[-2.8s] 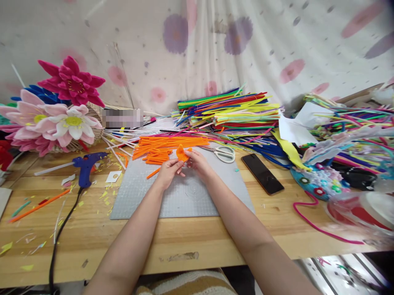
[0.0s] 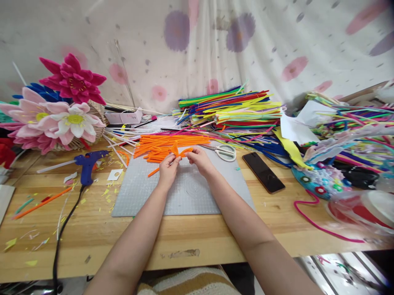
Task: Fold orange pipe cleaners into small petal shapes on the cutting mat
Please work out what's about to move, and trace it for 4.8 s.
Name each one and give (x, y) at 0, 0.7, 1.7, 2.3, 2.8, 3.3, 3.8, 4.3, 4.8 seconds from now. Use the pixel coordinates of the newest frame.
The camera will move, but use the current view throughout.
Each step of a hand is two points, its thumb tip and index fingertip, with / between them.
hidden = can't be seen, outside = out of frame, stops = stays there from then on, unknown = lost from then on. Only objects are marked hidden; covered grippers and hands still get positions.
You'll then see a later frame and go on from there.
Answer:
small orange pipe cleaner petal: (175, 150) (182, 155) (185, 153) (182, 150) (182, 151) (182, 151) (182, 151) (185, 150) (185, 150)
small orange pipe cleaner petal: (185, 152) (187, 158) (187, 162) (186, 153) (186, 155) stops
right hand: (186, 154)/(187, 154) (189, 151)/(191, 154) (189, 158)/(190, 159) (183, 158)/(186, 159) (185, 162)/(189, 164) (185, 162)/(191, 164) (185, 160)/(190, 163) (186, 158)/(189, 161) (187, 159)/(192, 162)

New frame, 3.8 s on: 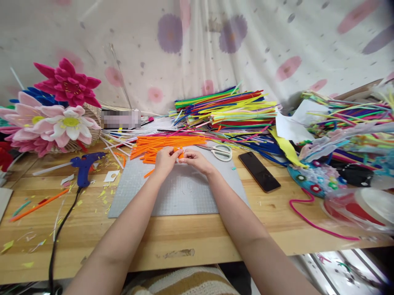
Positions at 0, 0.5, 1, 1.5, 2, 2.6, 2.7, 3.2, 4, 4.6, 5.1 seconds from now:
small orange pipe cleaner petal: (177, 152) (180, 151) (180, 151) (179, 153) (180, 153) (182, 152) (181, 149) (175, 149) (183, 156) stops
small orange pipe cleaner petal: (182, 155) (184, 155) (183, 156) (183, 155) (183, 154) (192, 147) (193, 147) (188, 150) (186, 154) stops
left hand: (182, 150)/(175, 158) (182, 151)/(177, 158) (188, 149)/(181, 156) (187, 150)/(180, 155) (189, 147)/(180, 153) (183, 158)/(180, 159) (183, 155)/(180, 156) (181, 154)/(175, 157) (187, 159)/(183, 156) (181, 157)/(183, 157) (186, 159)/(183, 151)
right hand: (180, 161)/(186, 163) (181, 159)/(185, 161) (182, 159)/(188, 162) (182, 161)/(185, 163) (182, 159)/(187, 162) (190, 151)/(189, 152) (190, 152)/(188, 152) (186, 156)/(186, 156) (184, 152)/(187, 154) (182, 153)/(187, 154) (187, 148)/(190, 149)

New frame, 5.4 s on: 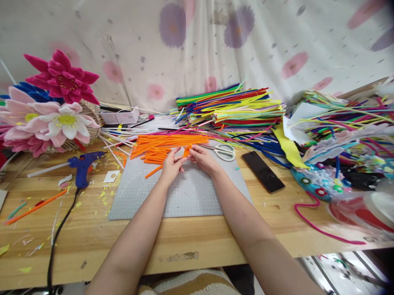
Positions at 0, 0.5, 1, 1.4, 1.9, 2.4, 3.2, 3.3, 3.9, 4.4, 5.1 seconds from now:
short orange pipe cleaner: (153, 171) (153, 171) (153, 171) (153, 171) (153, 171) (153, 171) (153, 171) (153, 171) (158, 170) (168, 169) (170, 173)
left hand: (188, 157)/(182, 147) (190, 158)/(186, 151) (188, 155)/(181, 149) (188, 152)/(184, 147) (190, 155)/(184, 147) (193, 156)/(186, 145) (185, 157)/(179, 145) (183, 157)/(178, 146) (158, 169)/(157, 169) (167, 171)/(165, 166) (173, 170)/(168, 161)
right hand: (190, 150)/(187, 151) (189, 151)/(194, 152) (198, 148)/(199, 150) (192, 155)/(192, 157) (195, 144)/(195, 150) (191, 148)/(193, 153) (202, 143)/(197, 147) (202, 143)/(197, 147) (202, 144)/(198, 148) (176, 168)/(176, 164) (179, 166)/(180, 167)

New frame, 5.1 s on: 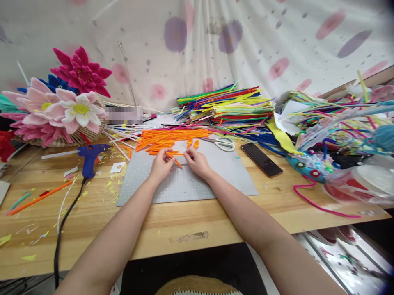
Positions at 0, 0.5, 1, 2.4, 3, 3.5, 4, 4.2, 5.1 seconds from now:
short orange pipe cleaner: (175, 161) (184, 157) (181, 156) (181, 153) (180, 152) (173, 161) (170, 158) (170, 162) (171, 155)
short orange pipe cleaner: hidden (169, 152) (166, 154) (170, 152) (171, 151) (170, 151) (165, 151) (167, 151) (159, 156)
left hand: (178, 159)/(173, 151) (163, 152)/(163, 148) (158, 153)/(158, 151) (176, 155)/(175, 152) (179, 155)/(177, 152) (175, 151)/(171, 152) (172, 149)/(164, 149) (168, 145)/(165, 146) (148, 142)/(154, 145)
right hand: (184, 155)/(184, 157) (185, 156)/(183, 155) (182, 156)/(181, 154) (182, 152)/(187, 150) (179, 152)/(185, 151) (174, 164)/(177, 161) (168, 165)/(172, 163) (174, 161)/(175, 162) (169, 168)/(172, 172)

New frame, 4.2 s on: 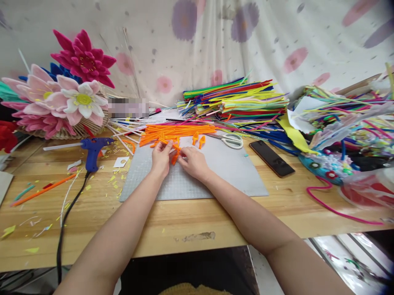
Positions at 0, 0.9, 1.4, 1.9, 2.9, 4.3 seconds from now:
short orange pipe cleaner: (172, 146) (164, 151) (167, 152) (183, 145) (187, 144) (188, 157)
left hand: (174, 140)/(170, 141) (153, 136)/(159, 139) (160, 140)/(164, 142) (162, 138)/(162, 137) (157, 141)/(160, 138) (175, 146)/(177, 145)
right hand: (179, 157)/(180, 158) (174, 164)/(177, 168) (173, 162)/(177, 167) (186, 157)/(188, 163) (194, 144)/(194, 144) (184, 150)/(185, 155)

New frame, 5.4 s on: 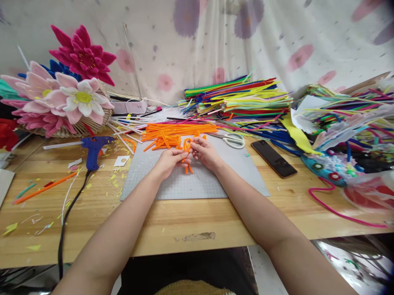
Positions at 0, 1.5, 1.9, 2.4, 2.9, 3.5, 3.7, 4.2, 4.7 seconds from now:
short orange pipe cleaner: (188, 166) (188, 166) (188, 166) (188, 166) (187, 152) (187, 163) (192, 163) (175, 155) (178, 154)
left hand: (190, 155)/(190, 154) (197, 158)/(193, 158) (197, 164)/(193, 157) (186, 155)/(183, 154) (185, 152)/(184, 152) (190, 155)/(189, 154) (195, 154)/(190, 153) (175, 143)/(174, 146) (178, 143)/(175, 145)
right hand: (191, 143)/(190, 143) (197, 138)/(200, 142) (197, 138)/(200, 142) (198, 138)/(199, 142) (195, 147)/(196, 142) (189, 144)/(193, 146) (190, 143)/(196, 146) (188, 155)/(187, 149) (188, 153)/(183, 147)

